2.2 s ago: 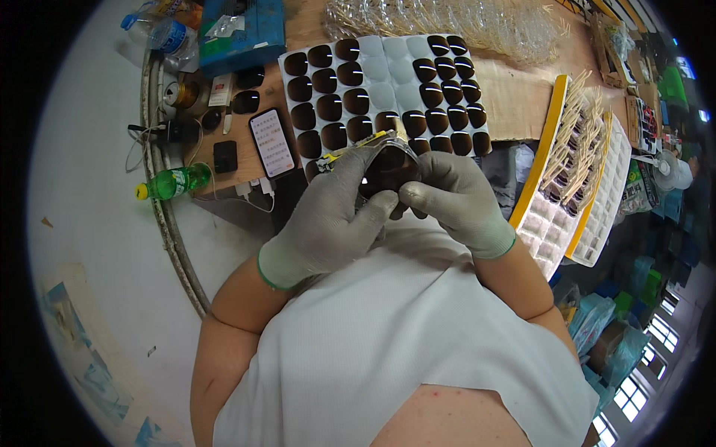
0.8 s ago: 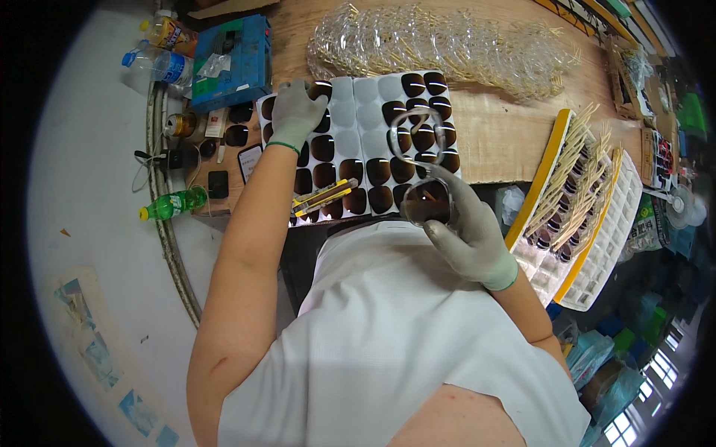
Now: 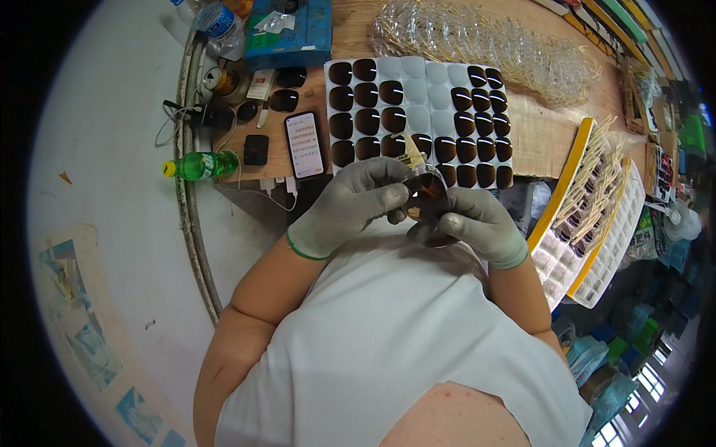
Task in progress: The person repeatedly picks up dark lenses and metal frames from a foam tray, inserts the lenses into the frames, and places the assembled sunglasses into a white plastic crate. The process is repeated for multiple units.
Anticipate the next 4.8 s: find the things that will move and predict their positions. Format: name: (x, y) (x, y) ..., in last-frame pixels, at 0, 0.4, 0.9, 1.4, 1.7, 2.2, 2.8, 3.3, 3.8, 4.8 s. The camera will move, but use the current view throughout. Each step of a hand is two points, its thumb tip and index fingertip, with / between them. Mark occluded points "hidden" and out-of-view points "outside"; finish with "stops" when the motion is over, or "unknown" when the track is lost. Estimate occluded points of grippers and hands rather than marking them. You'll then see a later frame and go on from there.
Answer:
clear sunglasses frame with gold arms: (427, 201) (425, 194) (432, 204) (431, 196) (467, 171) (520, 134) (522, 140) stops
clear sunglasses frame with gold arms: hidden hidden hidden hidden hidden (365, 65) (372, 93) (417, 159) (410, 216) (414, 222)
dark brown lens: (436, 234) (423, 226) (425, 237) (428, 231) hidden hidden hidden hidden hidden hidden
dark brown lens: (424, 196) (424, 193) (432, 205) (436, 191) (473, 164) hidden hidden hidden hidden hidden
dark brown lens: (493, 78) (493, 78) (493, 78) (493, 78) (493, 78) (493, 78) (528, 99) (426, 154) (410, 217) (412, 218)
left hand: (404, 189)/(416, 182) (407, 191)/(418, 190) (415, 204)/(415, 209) (421, 212)/(430, 174) (445, 164)/(444, 140) (366, 49)/(360, 56) (372, 102)/(367, 102) (415, 175)/(420, 174) (392, 238)/(404, 235) (400, 243)/(411, 202)
right hand: (444, 214)/(422, 211) (438, 211)/(416, 204) (437, 224)/(419, 207) (435, 217)/(433, 207) (479, 179)/(481, 168) (510, 120)/(512, 111) (510, 107)/(510, 106) (443, 164)/(440, 143) (434, 221)/(416, 222) (422, 235)/(411, 229)

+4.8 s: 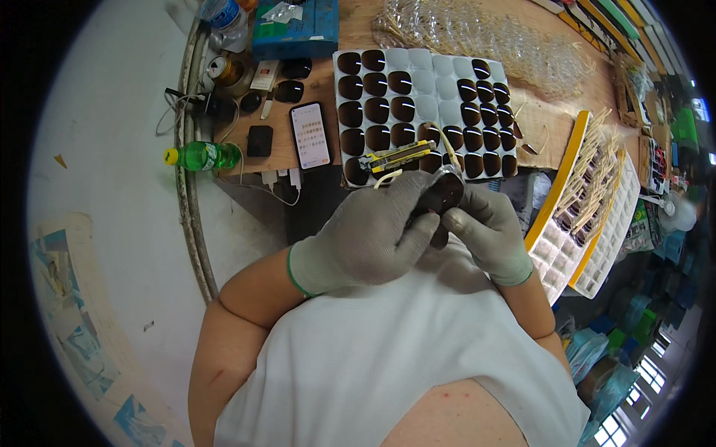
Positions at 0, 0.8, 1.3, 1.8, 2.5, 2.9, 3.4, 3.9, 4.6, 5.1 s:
clear sunglasses frame with gold arms: (439, 201) (462, 166) (508, 129) (447, 181) (430, 195) (436, 194) (537, 151) (533, 126) (531, 134) (531, 134)
clear sunglasses frame with gold arms: hidden hidden hidden hidden hidden hidden hidden (349, 48) (399, 113) (435, 146)
dark brown lens: (442, 193) (503, 163) (517, 143) (458, 204) hidden hidden hidden hidden hidden hidden
dark brown lens: (349, 63) (343, 65) (333, 61) (449, 171) (435, 192) (443, 189) hidden hidden hidden hidden
dark brown lens: (481, 69) (481, 69) (481, 69) (481, 69) (481, 69) (481, 69) (481, 69) (481, 69) (462, 115) (450, 143)
left hand: (427, 222)/(436, 181) (355, 71)/(331, 57) (333, 64)/(317, 63) (432, 168)/(441, 162) (423, 196)/(421, 193) (440, 205)/(437, 178) (412, 66)/(403, 53) (352, 33)/(350, 34) (404, 141)/(405, 129) (429, 160)/(436, 149)
right hand: (447, 214)/(434, 210) (499, 189)/(507, 171) (509, 168)/(505, 112) (463, 193)/(439, 187) (436, 215)/(424, 203) (442, 211)/(440, 199) (523, 155)/(524, 145) (519, 119)/(520, 105) (471, 123)/(471, 114) (462, 157)/(457, 126)

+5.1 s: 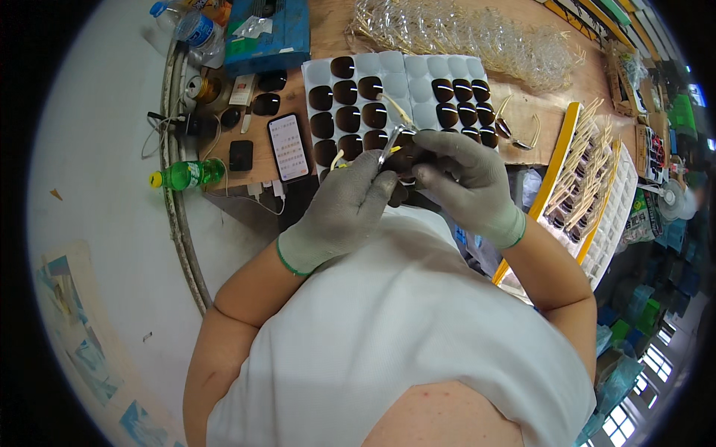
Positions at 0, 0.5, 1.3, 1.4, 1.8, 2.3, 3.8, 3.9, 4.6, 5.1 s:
clear sunglasses frame with gold arms: (514, 136) (514, 136) (514, 136) (514, 136) (514, 136) (514, 136) (514, 136) (514, 136) (507, 150) (541, 242)
clear sunglasses frame with gold arms: (516, 133) (516, 133) (516, 133) (516, 133) (516, 133) (516, 133) (516, 133) (516, 133) (510, 148) (543, 240)
clear sunglasses frame with gold arms: (395, 159) (387, 199) (409, 166) (416, 160) (458, 123) (456, 136) (450, 207) (460, 208) (512, 151) (546, 239)
dark brown lens: (407, 156) (397, 193) (415, 159) (421, 163) (466, 158) (454, 171) hidden hidden hidden hidden
dark brown lens: (342, 67) (342, 67) (342, 67) (342, 67) (338, 72) (420, 138) (440, 210) (445, 212) hidden hidden
left hand: (389, 175)/(399, 161) (377, 213)/(389, 201) (402, 187)/(409, 152) (409, 187)/(417, 159) (350, 79)/(327, 64) (422, 136)/(412, 127) (432, 230)/(437, 206) (436, 229)/(445, 204) (452, 211)/(453, 185) (509, 226)/(511, 211)
right hand: (424, 169)/(417, 137) (412, 195)/(403, 203) (417, 183)/(416, 173) (420, 183)/(429, 150) (475, 170)/(477, 164) (456, 176)/(446, 141) (438, 235)/(436, 216) (441, 238)/(437, 214) (502, 155)/(500, 154) (532, 242)/(534, 234)

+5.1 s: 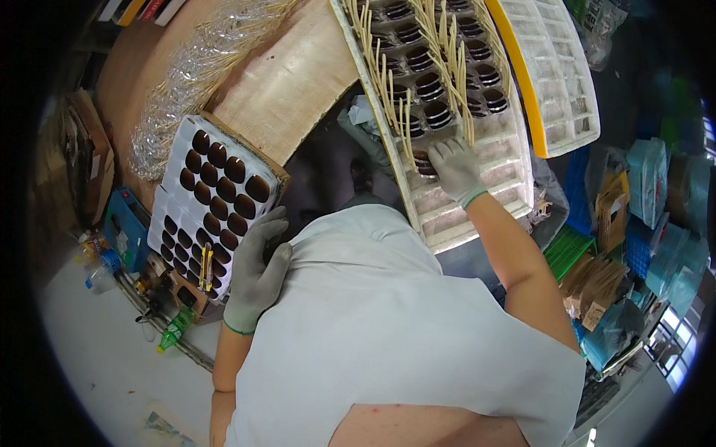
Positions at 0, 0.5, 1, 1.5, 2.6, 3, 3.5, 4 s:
clear sunglasses frame with gold arms: (436, 160) (429, 146) (429, 146) (429, 146) hidden hidden hidden hidden
clear sunglasses frame with gold arms: (436, 156) (428, 142) (428, 142) (428, 142) hidden hidden hidden hidden
clear sunglasses frame with gold arms: (436, 154) (427, 138) (427, 138) (427, 138) hidden hidden hidden hidden
clear sunglasses frame with gold arms: hidden hidden hidden hidden hidden (167, 179) (117, 231) (180, 301)
dark brown lens: (188, 179) (188, 179) (188, 179) (188, 179) (188, 179) (188, 179) (195, 175) (172, 276)
left hand: (283, 249)/(283, 226) (278, 255)/(280, 232) (266, 274)/(262, 253) (226, 306)/(224, 292) (188, 291)/(167, 269) (169, 186)/(161, 185) (121, 230)/(122, 226) (189, 314)/(189, 304)
right hand: (438, 161)/(434, 148) (446, 164)/(463, 148) (423, 162)/(474, 129) (213, 230)/(212, 217) (170, 262)/(184, 198) (200, 191)/(199, 180) (203, 180)/(200, 162) (183, 282)/(172, 265)

